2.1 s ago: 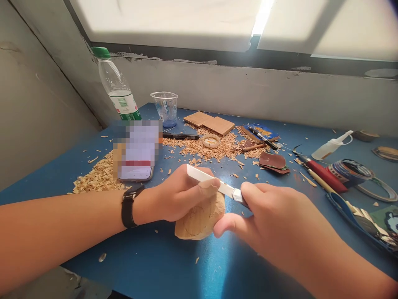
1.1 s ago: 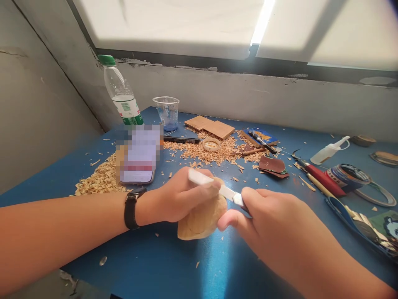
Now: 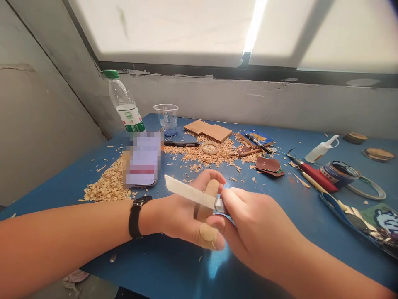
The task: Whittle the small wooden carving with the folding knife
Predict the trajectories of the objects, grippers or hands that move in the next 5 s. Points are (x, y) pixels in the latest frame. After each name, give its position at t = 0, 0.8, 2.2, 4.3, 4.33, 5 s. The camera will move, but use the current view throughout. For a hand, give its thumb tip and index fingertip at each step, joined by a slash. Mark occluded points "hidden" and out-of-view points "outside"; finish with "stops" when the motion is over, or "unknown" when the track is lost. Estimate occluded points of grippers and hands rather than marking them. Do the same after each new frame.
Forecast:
small light wooden carving: (206, 208) (209, 196) (208, 195) (209, 191) (209, 191) (213, 184)
red-handled knife with long blade: (217, 204) (215, 204) (220, 192) (225, 189) (225, 189) (223, 195)
left hand: (229, 259)/(221, 199) (233, 229)/(238, 202) (243, 204)/(230, 200) unknown
right hand: (213, 213)/(225, 220) (233, 215)/(228, 214) (241, 206)/(238, 209) (241, 198)/(244, 208) (240, 200)/(243, 209) (246, 204)/(244, 210)

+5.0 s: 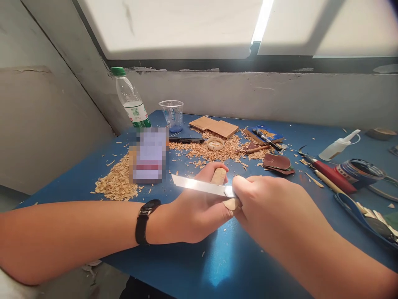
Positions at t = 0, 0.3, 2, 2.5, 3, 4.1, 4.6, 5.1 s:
small light wooden carving: (217, 180) (215, 178) (215, 174) (212, 184) (217, 185) (224, 177) (220, 182) (213, 173)
red-handled knife with long blade: (228, 191) (228, 188) (219, 185) (232, 173) (251, 163) (249, 165) (243, 171) (251, 159)
left hand: (238, 203)/(229, 195) (236, 203)/(233, 183) (233, 206)/(230, 158) (230, 203)/(232, 161) (233, 214)/(227, 158) (229, 192)/(220, 176) (227, 203)/(225, 179) (224, 199)/(220, 161)
right hand: (251, 201)/(249, 207) (246, 197)/(246, 206) (236, 192)/(233, 194) (225, 188)/(242, 191) (237, 168)/(249, 173) (243, 175)/(249, 182) (235, 179)/(243, 172) (247, 164)/(264, 183)

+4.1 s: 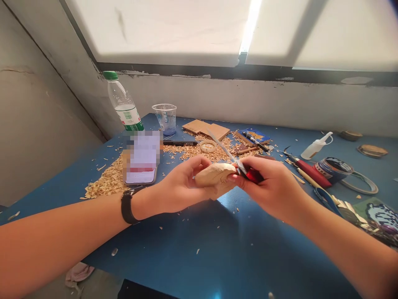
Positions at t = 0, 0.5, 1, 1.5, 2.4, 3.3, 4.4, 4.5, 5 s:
small light wooden carving: (216, 177) (212, 182) (206, 173) (215, 181) (211, 179) (211, 178) (208, 181) (208, 180) (211, 185)
red-handled knife with long blade: (239, 165) (233, 171) (240, 160) (226, 193) (220, 194) (219, 192) (218, 194) (219, 193) (217, 199)
left hand: (221, 190)/(212, 177) (219, 201)/(217, 179) (216, 197)/(212, 162) (224, 210)/(224, 172) (226, 202)/(221, 181) (225, 204)/(220, 179) (217, 206)/(213, 205) (220, 201)/(215, 191) (216, 218)/(221, 182)
right hand: (234, 175)/(239, 181) (226, 179)/(233, 173) (237, 165)/(252, 181) (222, 197)/(238, 206) (243, 200)/(238, 210) (243, 200)/(237, 209) (246, 199)/(237, 210) (248, 201)/(239, 211) (234, 202)/(238, 210)

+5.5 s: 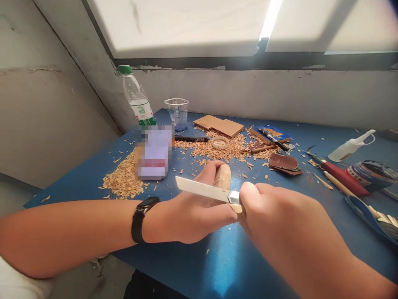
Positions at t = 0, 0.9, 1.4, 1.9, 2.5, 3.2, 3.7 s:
small light wooden carving: (221, 182) (222, 180) (224, 184) (221, 184) (218, 184) (221, 193) (225, 192)
red-handled knife with long blade: (233, 197) (231, 194) (230, 196) (235, 187) (236, 180) (231, 183) (233, 184)
right hand: (261, 212)/(258, 219) (262, 203)/(257, 214) (259, 203)/(254, 213) (265, 201)/(257, 210) (248, 190)/(254, 200) (246, 194)/(247, 192) (249, 192)/(254, 193)

